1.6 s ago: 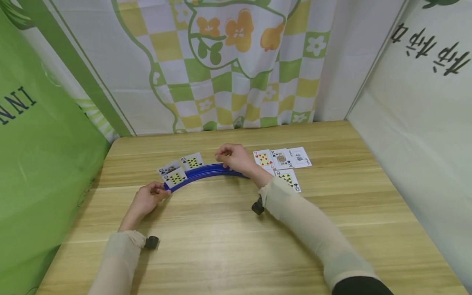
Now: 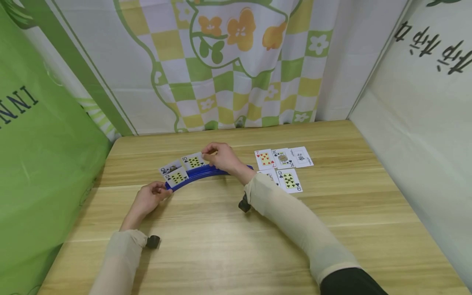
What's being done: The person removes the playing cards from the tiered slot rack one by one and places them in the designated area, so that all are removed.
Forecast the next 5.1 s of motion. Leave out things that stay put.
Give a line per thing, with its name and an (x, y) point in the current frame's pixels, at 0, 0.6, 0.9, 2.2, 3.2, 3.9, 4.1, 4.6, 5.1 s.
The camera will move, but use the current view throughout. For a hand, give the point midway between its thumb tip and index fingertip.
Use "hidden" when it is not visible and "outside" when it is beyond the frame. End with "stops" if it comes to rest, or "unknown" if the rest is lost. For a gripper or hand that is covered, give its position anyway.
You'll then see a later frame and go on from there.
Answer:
ten of spades playing card: (194, 162) (195, 162) (195, 160) (209, 160) (228, 160) (243, 158) (247, 158) (258, 158) (270, 159)
right hand: (206, 155) (205, 155) (206, 153) (218, 151) (237, 150) (251, 147) (255, 147) (267, 146) (279, 148)

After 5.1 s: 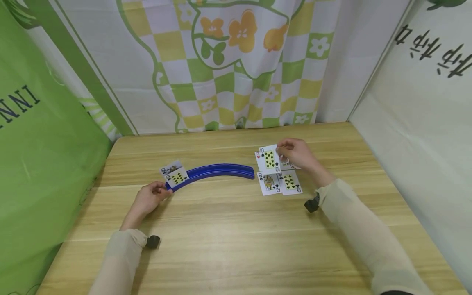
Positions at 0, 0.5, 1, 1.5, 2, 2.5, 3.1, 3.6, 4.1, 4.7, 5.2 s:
ten of spades playing card: (270, 160) (280, 160) (287, 162) (294, 165) (303, 168) (308, 171) (309, 176) stops
right hand: (279, 149) (289, 149) (298, 150) (304, 153) (312, 156) (317, 159) (317, 164) (318, 170) (320, 171) (310, 166) (300, 164)

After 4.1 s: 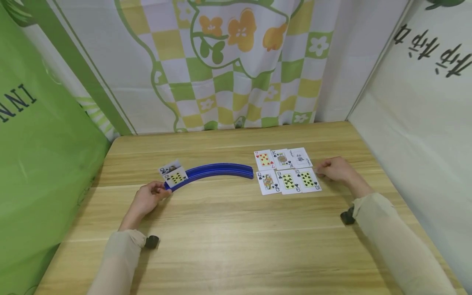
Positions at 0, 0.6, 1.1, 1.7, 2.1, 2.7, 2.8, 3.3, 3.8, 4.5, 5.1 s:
right hand: (319, 170) (310, 165) (299, 164) (288, 163) (281, 163) (270, 164) (268, 163) (257, 162) (247, 163) (232, 164) (221, 164)

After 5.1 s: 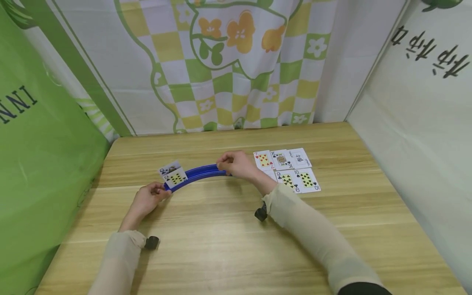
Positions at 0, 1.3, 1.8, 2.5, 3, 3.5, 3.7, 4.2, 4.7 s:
right hand: (220, 165) (203, 168) (197, 168) (191, 168) (187, 170) (187, 171) (187, 172) (189, 169) (193, 167)

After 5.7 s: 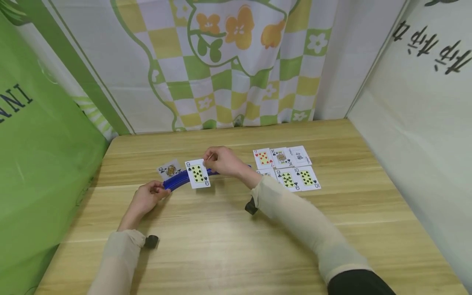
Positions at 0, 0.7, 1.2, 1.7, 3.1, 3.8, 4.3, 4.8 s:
nine of spades playing card: (198, 174) (215, 173) (225, 172) (235, 174) (263, 188) (270, 203) (269, 206) (267, 208)
right hand: (207, 163) (223, 161) (234, 161) (244, 162) (275, 176) (281, 188) stops

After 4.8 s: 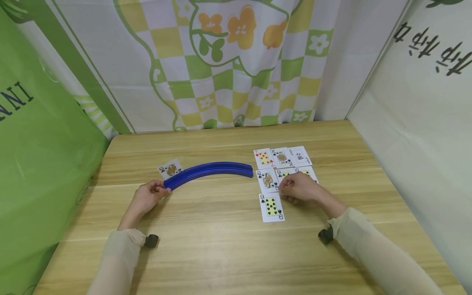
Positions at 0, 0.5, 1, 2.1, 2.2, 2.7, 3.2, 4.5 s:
right hand: (283, 191) (275, 185) (264, 180) (234, 168) (232, 167) (223, 164) (216, 161) (198, 161)

